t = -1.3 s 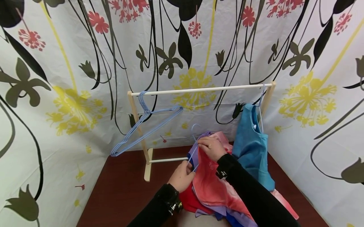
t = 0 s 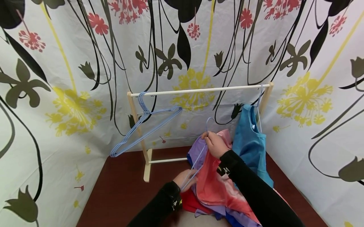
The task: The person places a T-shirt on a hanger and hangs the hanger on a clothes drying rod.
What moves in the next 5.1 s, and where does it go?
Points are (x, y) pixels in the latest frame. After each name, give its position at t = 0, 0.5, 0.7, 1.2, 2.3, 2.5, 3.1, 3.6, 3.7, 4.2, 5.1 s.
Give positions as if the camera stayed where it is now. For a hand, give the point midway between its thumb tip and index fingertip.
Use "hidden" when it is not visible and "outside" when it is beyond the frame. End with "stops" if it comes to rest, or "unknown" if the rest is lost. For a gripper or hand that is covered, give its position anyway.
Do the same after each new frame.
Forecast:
pink tie-dye T-shirt: (216, 183) (217, 184) (217, 184) (218, 184) (219, 186) (218, 187) (220, 188) (221, 188) stops
light blue wire hanger: (202, 153) (206, 153) (208, 151) (212, 150) (208, 152) (207, 150) (207, 153) (208, 153) (209, 153) (214, 154) (216, 152)
left hand: (200, 178) (200, 187) (197, 187) (194, 185) (202, 163) (204, 162) (204, 175) (203, 181) (204, 182) (205, 186) (203, 189)
right hand: (206, 138) (213, 133) (216, 133) (221, 133) (210, 141) (206, 145) (208, 142) (218, 132) (222, 131) (226, 134) (242, 129)

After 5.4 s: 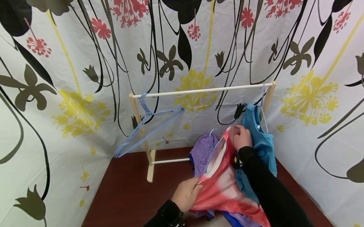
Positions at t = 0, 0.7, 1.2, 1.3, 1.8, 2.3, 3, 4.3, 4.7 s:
pink tie-dye T-shirt: (225, 185) (224, 186) (224, 185) (225, 185) (226, 185) (230, 183) (237, 177) (241, 184) (237, 181)
light blue wire hanger: (214, 151) (213, 148) (213, 144) (214, 143) (221, 140) (232, 125) (242, 114) (245, 114) (243, 119)
left hand: (203, 188) (204, 189) (204, 192) (204, 191) (213, 187) (224, 173) (242, 154) (247, 165) (235, 164)
right hand: (237, 131) (224, 135) (225, 134) (224, 134) (228, 128) (235, 112) (245, 101) (256, 111) (241, 108)

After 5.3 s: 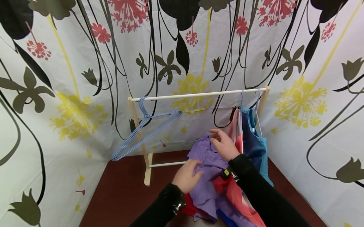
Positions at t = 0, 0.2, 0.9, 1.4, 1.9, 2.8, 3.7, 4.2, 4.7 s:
light blue wire hanger: (147, 129) (147, 129) (147, 129) (148, 127) (152, 126) (157, 118) (173, 152) (173, 155) (173, 156)
left hand: (204, 168) (189, 167) (144, 142) (131, 138) (139, 144) (151, 146) (163, 174) (164, 177) (164, 179)
right hand: (213, 135) (214, 139) (219, 145) (221, 148) (219, 149) (216, 154) (198, 159) (192, 155) (194, 160)

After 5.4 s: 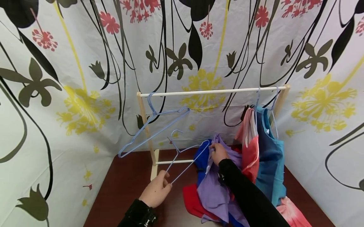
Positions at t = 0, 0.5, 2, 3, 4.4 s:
purple T-shirt: (215, 184) (219, 186) (216, 187) (221, 188) (223, 192)
light blue wire hanger: (183, 158) (186, 160) (195, 161) (198, 164) (204, 158)
left hand: (172, 182) (173, 185) (184, 187) (190, 190) (203, 181)
right hand: (214, 150) (220, 146) (212, 147) (218, 143) (207, 151)

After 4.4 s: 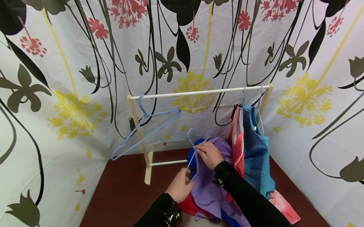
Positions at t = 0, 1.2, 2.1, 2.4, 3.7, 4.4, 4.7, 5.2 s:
light blue wire hanger: (195, 156) (202, 157) (208, 155) (211, 153) (204, 159) (212, 161) (207, 156) (203, 156)
left hand: (194, 179) (198, 191) (185, 188) (186, 183) (199, 176) (201, 183) (197, 182) (194, 182)
right hand: (198, 149) (209, 142) (216, 140) (216, 141) (205, 147) (229, 139) (236, 137) (238, 142)

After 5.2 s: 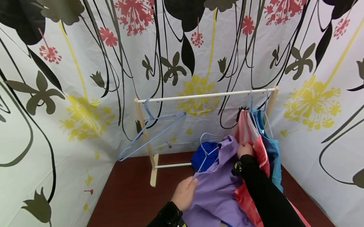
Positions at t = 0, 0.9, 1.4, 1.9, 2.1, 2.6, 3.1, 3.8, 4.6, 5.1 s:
purple T-shirt: (219, 189) (218, 189) (218, 190) (219, 191) (218, 190) (218, 190) (217, 191) (216, 188) (227, 184) (233, 180)
light blue wire hanger: (208, 158) (211, 161) (210, 162) (209, 162) (208, 160) (205, 159) (207, 157) (212, 148) (228, 128) (238, 119)
left hand: (198, 184) (198, 189) (197, 190) (197, 189) (196, 190) (197, 188) (197, 185) (195, 199) (226, 168) (240, 154)
right hand: (243, 145) (237, 135) (238, 136) (234, 136) (236, 138) (237, 147) (224, 142) (224, 137) (231, 114) (241, 106)

